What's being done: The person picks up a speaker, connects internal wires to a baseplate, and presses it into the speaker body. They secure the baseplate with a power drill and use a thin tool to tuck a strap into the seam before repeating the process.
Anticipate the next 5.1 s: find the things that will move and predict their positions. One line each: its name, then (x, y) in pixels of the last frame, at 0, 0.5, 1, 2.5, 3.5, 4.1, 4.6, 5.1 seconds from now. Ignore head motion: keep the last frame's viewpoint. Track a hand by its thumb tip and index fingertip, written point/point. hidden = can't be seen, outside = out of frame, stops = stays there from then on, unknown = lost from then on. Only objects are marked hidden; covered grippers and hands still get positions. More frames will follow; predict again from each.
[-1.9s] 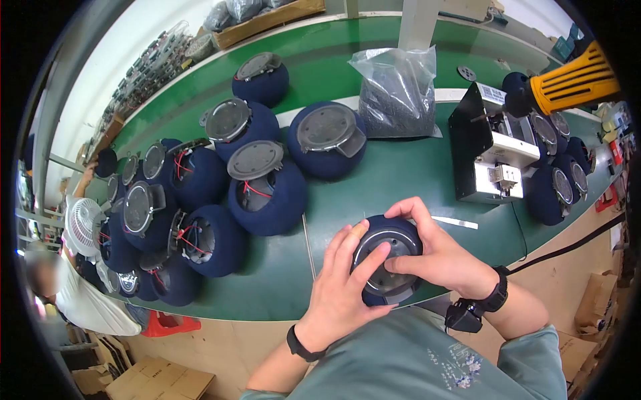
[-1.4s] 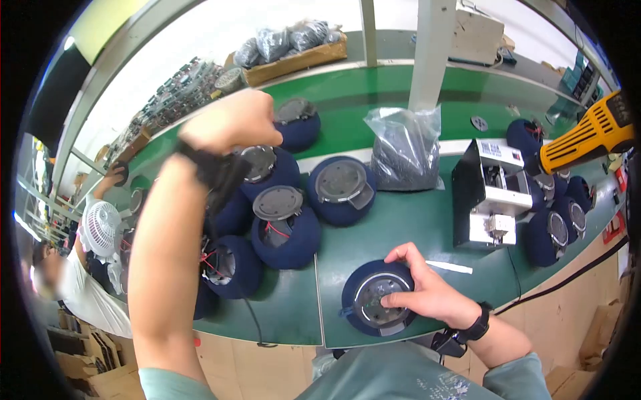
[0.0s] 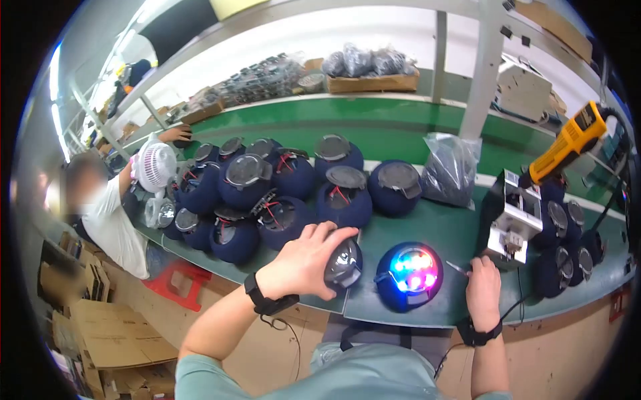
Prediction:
navy round speaker with colored lights: (409, 276) (414, 274) (415, 285) (420, 288) (421, 291) (421, 293) (413, 274) (412, 270)
round dark translucent baseplate: (343, 264) (329, 256) stops
thin flat metal tool: (459, 268) (452, 280) (471, 284) (456, 311) (437, 291) (476, 276) (459, 276) (465, 273)
left hand: (328, 292)/(351, 231) (407, 318)/(414, 253) (413, 312)/(419, 255) (418, 314)/(422, 261) (410, 316)/(432, 269) (413, 319)/(434, 273) (411, 303)/(423, 284) (401, 307)/(391, 252)
right hand: (473, 275)/(474, 268) (464, 285)/(466, 281) (475, 270)/(483, 261) (432, 312)/(440, 292) (437, 307)/(448, 290) (482, 283)/(483, 273) (468, 284)/(471, 277) (399, 305)/(428, 237)

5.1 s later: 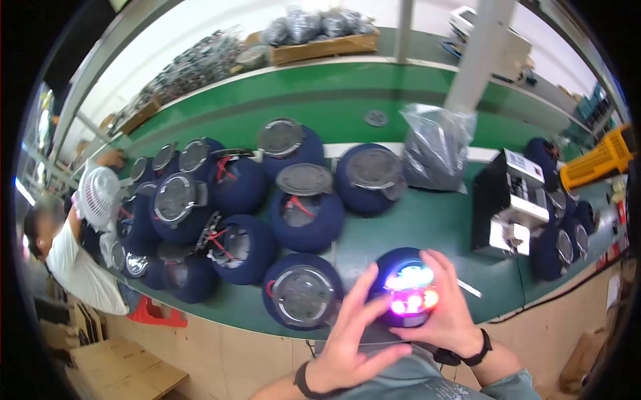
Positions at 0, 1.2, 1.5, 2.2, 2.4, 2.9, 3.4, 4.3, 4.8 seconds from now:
navy round speaker with colored lights: (406, 287) (410, 127) stops
navy round speaker body: (302, 291) (301, 295) (364, 303) (408, 297) (413, 291) (408, 287) stops
round dark translucent baseplate: (302, 296) (303, 295) (370, 301) (448, 314) (441, 322) (413, 317) (424, 302) (438, 292) (451, 291)
left hand: (403, 351)/(384, 296) (302, 340)/(261, 272) (363, 347)/(320, 289) (384, 333)/(392, 284) (414, 342)/(404, 280) (396, 339)/(411, 300) (412, 313)/(420, 278) (433, 271)/(425, 249) (419, 289)/(425, 278)
right hand: (397, 333)/(425, 254) (365, 336)/(373, 243) (376, 337)/(393, 270) (460, 313)/(450, 297) (459, 328)/(455, 309) (436, 331)/(444, 299) (437, 322)/(442, 287) (436, 324)/(447, 258) (457, 327)/(456, 255)

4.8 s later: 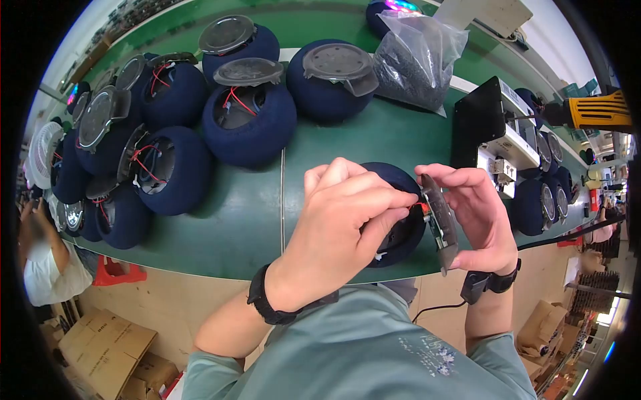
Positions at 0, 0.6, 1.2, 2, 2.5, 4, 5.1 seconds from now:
navy round speaker body: (386, 215) (386, 215) (386, 215) (386, 215) (386, 215) (366, 211) (379, 233)
round dark translucent baseplate: (439, 222) (427, 226) (432, 209) (422, 219) (404, 224) (384, 221) (387, 244)
left hand: (397, 216)/(405, 201) (387, 216)/(386, 208) (370, 258)/(384, 222) (357, 250)/(337, 224) (345, 232)/(346, 200) (342, 241)/(339, 203) (381, 294)/(386, 208)
right hand: (448, 271)/(447, 174) (440, 278)/(437, 176) (446, 251)/(430, 164) (426, 279)/(428, 187) (404, 276)/(401, 210) (394, 270)/(373, 215) (395, 297)/(391, 215)

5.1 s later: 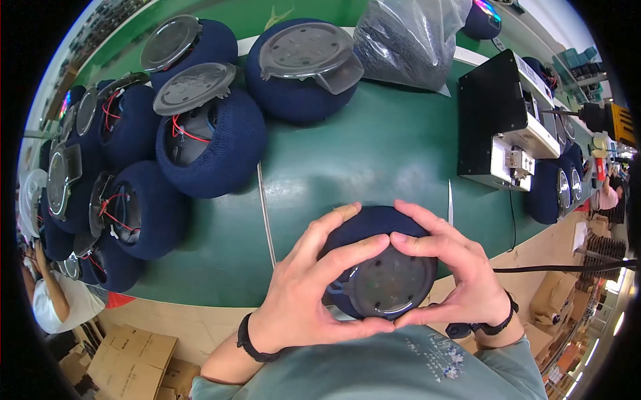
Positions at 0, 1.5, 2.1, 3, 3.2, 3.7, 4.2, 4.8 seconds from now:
navy round speaker body: (379, 262) (406, 262) (405, 259) (396, 257) stops
round dark translucent baseplate: (389, 277) (410, 272) stops
yellow and black power screwdriver: hidden hidden (624, 197) (597, 290) (599, 288) (591, 298) (589, 289) (581, 307)
left hand: (384, 326)/(385, 239) (405, 314)/(406, 236) (404, 313)/(402, 236) (403, 314)/(403, 233) (401, 314)/(402, 236) (401, 321)/(407, 239) (402, 317)/(408, 241) (403, 312)/(411, 236)

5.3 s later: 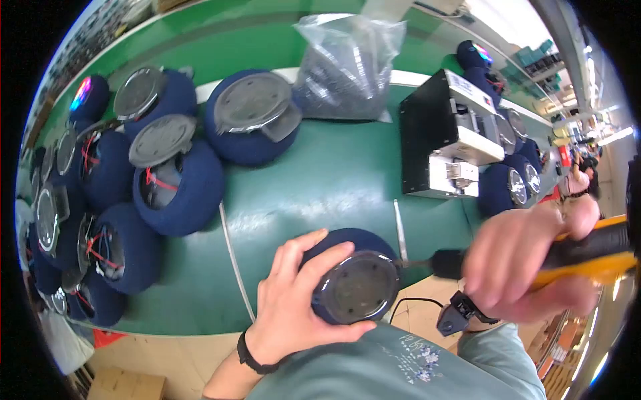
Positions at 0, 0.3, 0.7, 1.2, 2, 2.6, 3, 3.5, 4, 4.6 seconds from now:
round dark translucent baseplate: (359, 287) (364, 284) (362, 284) (362, 283) (360, 283) (364, 290) (359, 269) (351, 244) (342, 242) (339, 242)
thin flat metal tool: (400, 230) (400, 230) (400, 230) (400, 230) (400, 230) (400, 230) (400, 230) (398, 228) (433, 294) (376, 275)
yellow and black power screwdriver: (561, 255) (584, 181) (574, 177) (545, 275) (435, 350) (580, 285) (571, 104) stops
left hand: (365, 325)/(350, 250) (373, 319)/(347, 246) (371, 318)/(344, 246) (371, 321)/(343, 244) (368, 313)/(348, 246) (367, 332)/(343, 250) (352, 323)/(386, 272) (356, 316)/(362, 232) (355, 320)/(357, 235) (349, 317)/(361, 245)
right hand: (584, 316)/(577, 204) (591, 175)/(574, 137) (554, 153)/(546, 151) (609, 263)/(596, 194) outside/(501, 328) (594, 305)/(582, 208) (536, 176)/(537, 166) (405, 242)/(403, 238) (408, 289)/(417, 292) (382, 286)/(383, 286)

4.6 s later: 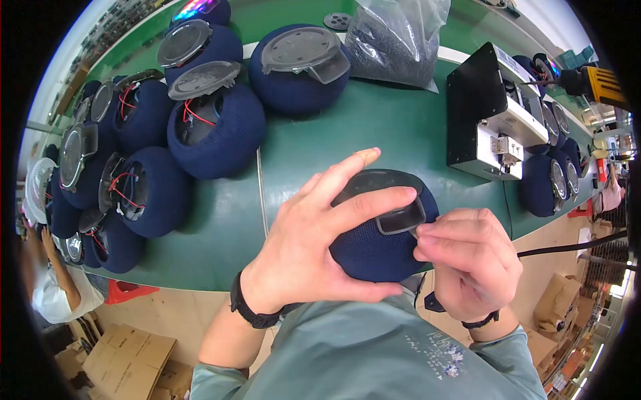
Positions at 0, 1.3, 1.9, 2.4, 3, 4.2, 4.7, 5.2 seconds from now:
round dark translucent baseplate: (381, 192) (385, 231) (390, 234) stops
thin flat metal tool: (417, 233) (455, 194) stops
yellow and black power screwdriver: (601, 85) (601, 85) (601, 85) hidden (611, 157) (547, 281) (557, 318) (618, 157)
left hand: (380, 283)/(405, 195) (376, 291)/(401, 272) (393, 282)/(380, 195) (401, 287)/(336, 159) (398, 289)/(340, 166) (392, 283)/(352, 170) (390, 278)/(354, 172) (393, 287)/(369, 215)
right hand: (422, 248)/(426, 240) (418, 252)/(430, 180) (484, 221)/(516, 136) unknown

